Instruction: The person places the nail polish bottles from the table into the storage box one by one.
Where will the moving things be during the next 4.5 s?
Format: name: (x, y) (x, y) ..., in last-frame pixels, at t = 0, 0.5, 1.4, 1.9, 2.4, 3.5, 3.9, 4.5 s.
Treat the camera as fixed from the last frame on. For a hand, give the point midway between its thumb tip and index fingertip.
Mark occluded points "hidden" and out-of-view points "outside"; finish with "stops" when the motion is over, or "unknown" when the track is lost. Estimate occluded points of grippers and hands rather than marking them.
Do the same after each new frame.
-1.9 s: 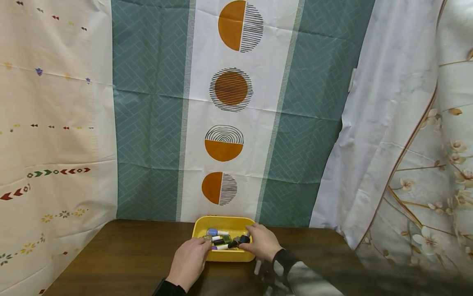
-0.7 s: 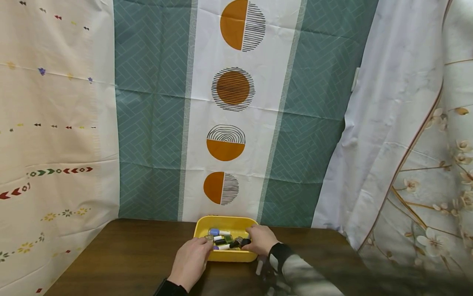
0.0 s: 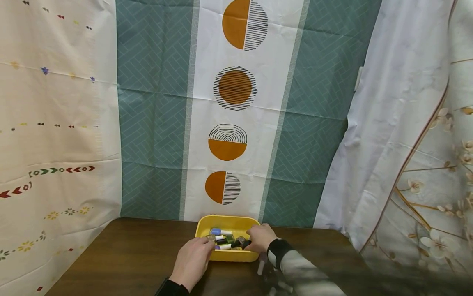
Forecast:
right hand: (245, 245) (246, 248) (248, 249) (246, 247) (244, 239) (252, 245) (259, 254) (273, 267)

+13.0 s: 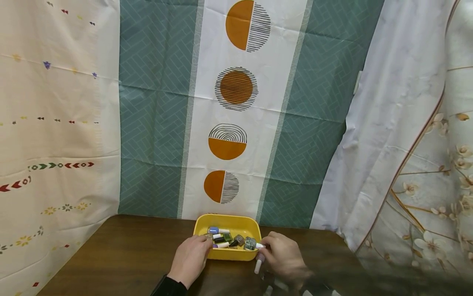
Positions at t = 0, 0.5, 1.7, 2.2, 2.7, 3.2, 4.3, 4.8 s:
silver-green glitter nail polish bottle: (252, 244) (244, 236) (232, 235) stops
right hand: (258, 251) (250, 242) (237, 241) (235, 240) (235, 241) (235, 243) (235, 243) (233, 236)

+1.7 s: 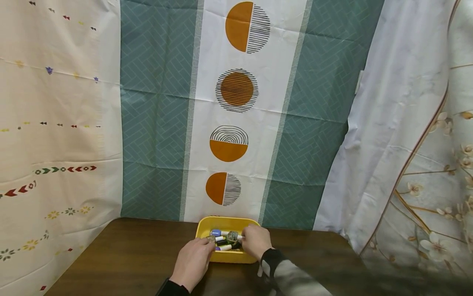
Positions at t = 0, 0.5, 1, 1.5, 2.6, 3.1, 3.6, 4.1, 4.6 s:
right hand: (240, 243) (238, 242) (237, 244) (237, 245) (237, 245) (235, 238) (234, 236) (239, 236) (243, 241)

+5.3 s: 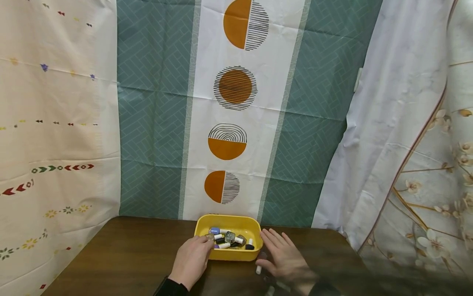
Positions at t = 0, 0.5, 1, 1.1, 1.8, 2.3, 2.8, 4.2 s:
right hand: (256, 248) (268, 257) (281, 267) (281, 268) (282, 277) (280, 282) stops

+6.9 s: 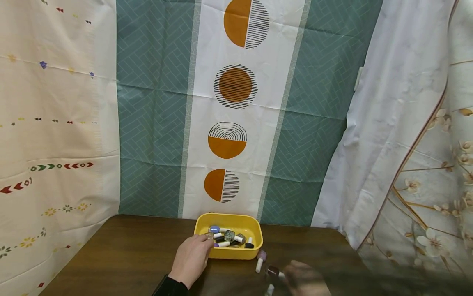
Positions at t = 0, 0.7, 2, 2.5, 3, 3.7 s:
dark red nail polish bottle: (274, 272) (275, 267) (264, 248) (258, 239) (254, 236) (250, 229)

